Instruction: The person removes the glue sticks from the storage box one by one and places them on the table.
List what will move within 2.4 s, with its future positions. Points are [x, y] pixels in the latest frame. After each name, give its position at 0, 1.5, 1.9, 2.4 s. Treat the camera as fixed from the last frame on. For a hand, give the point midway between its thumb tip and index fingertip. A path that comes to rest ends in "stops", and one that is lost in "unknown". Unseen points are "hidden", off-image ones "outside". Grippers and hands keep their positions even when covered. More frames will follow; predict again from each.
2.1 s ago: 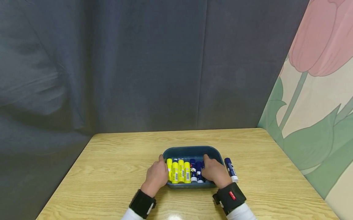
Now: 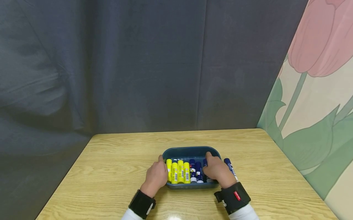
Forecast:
dark blue glue stick: [207, 170] [214, 167] [215, 166] [216, 165]
right hand: [210, 162] [214, 157] [215, 157] [217, 156]

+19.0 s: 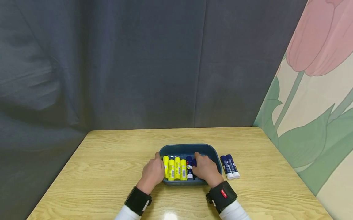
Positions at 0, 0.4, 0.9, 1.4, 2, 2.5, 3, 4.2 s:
dark blue glue stick: [195, 169] [195, 168] [195, 169] [196, 169] [199, 168] [203, 166] [208, 164] [221, 159]
right hand: [197, 161] [197, 161] [197, 162] [198, 162] [199, 161] [202, 158] [208, 155] [221, 150]

